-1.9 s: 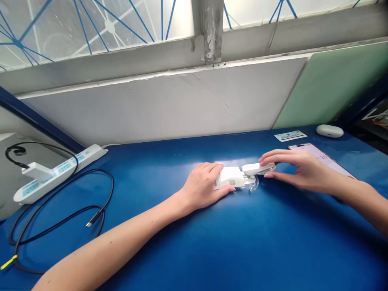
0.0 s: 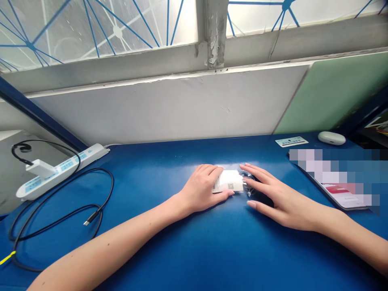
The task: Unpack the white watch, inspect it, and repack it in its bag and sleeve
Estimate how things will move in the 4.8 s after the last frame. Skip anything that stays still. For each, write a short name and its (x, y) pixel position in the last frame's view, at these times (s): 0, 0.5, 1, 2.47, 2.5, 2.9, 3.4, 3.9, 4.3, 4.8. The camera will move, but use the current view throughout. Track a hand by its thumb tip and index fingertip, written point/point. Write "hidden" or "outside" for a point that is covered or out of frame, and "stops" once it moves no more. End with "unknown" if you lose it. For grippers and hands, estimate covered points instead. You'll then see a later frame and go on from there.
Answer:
left hand: (233, 194)/(226, 176) (233, 195)/(226, 174) (230, 192)/(227, 168) (232, 193)/(229, 171) (232, 193)/(229, 172) (232, 193)/(229, 171) (232, 193)/(230, 172) (233, 194)/(231, 173) (233, 197)/(224, 171) (235, 199)/(233, 175)
right hand: (252, 205)/(240, 185) (255, 219)/(239, 190) (258, 181)/(249, 170) (250, 195)/(236, 181) (250, 195)/(235, 180) (247, 197)/(233, 178) (241, 203)/(233, 178) (240, 202)/(232, 177) (242, 200)/(233, 177) (253, 181)/(239, 174)

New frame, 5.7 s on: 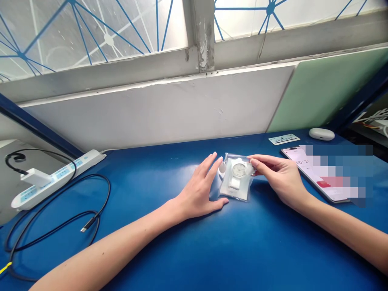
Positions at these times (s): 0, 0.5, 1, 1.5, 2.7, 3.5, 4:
white watch: (238, 173) (232, 177) (229, 180) (225, 179) (225, 176) stops
clear plastic bag with white label: (236, 178) (233, 184) (230, 185) (227, 183) stops
left hand: (225, 200)/(223, 159) (228, 207)/(226, 164) (231, 210)/(223, 170) (227, 204)/(219, 167) (225, 206)/(221, 167) (224, 201)/(217, 162) (224, 197)/(215, 162)
right hand: (251, 162)/(247, 160) (244, 170)/(236, 161) (241, 196)/(231, 168) (231, 187)/(224, 165) (244, 200)/(231, 162) (244, 199)/(231, 160) (243, 191)/(232, 161)

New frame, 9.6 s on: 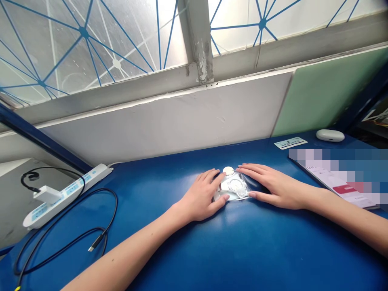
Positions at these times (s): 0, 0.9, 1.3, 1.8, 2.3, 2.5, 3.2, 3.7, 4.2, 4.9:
left hand: (228, 197)/(226, 176) (230, 200)/(223, 175) (227, 204)/(222, 175) (228, 208)/(222, 175) (228, 205)/(221, 175) (228, 206)/(221, 175) (226, 198)/(223, 175) (225, 197)/(220, 165) (226, 203)/(224, 173) (226, 199)/(223, 175)
right hand: (251, 196)/(237, 172) (251, 196)/(238, 172) (253, 196)/(240, 172) (252, 195)/(240, 173) (252, 194)/(240, 172) (252, 194)/(240, 171) (252, 196)/(236, 177) (250, 175)/(249, 177) (251, 181)/(241, 168) (254, 198)/(241, 168)

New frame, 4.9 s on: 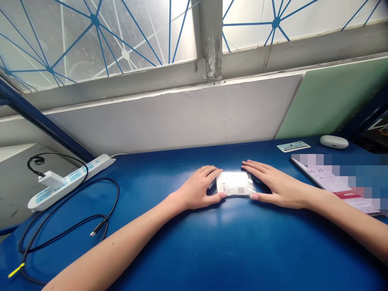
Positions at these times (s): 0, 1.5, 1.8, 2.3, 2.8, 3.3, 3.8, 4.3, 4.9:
left hand: (225, 196)/(224, 172) (226, 198)/(224, 172) (227, 201)/(224, 173) (229, 207)/(227, 178) (227, 202)/(226, 179) (226, 201)/(226, 179) (225, 201)/(226, 180) (220, 192)/(221, 175) (227, 199)/(225, 175)
right hand: (253, 197)/(242, 167) (253, 197)/(241, 169) (249, 189)/(242, 168) (245, 189)/(238, 172) (250, 181)/(239, 168) (250, 181)/(239, 170) (251, 180)/(239, 174) (256, 178)/(245, 181) (248, 188)/(237, 177)

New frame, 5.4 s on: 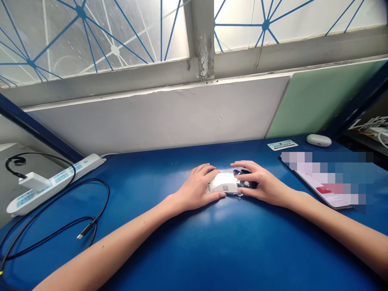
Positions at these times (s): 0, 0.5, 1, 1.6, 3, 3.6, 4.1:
right hand: (238, 189)/(233, 183) (238, 187)/(232, 183) (239, 186)/(232, 180) (238, 187)/(232, 180) (241, 182)/(234, 177) (249, 183)/(245, 177) (242, 188)/(235, 178)

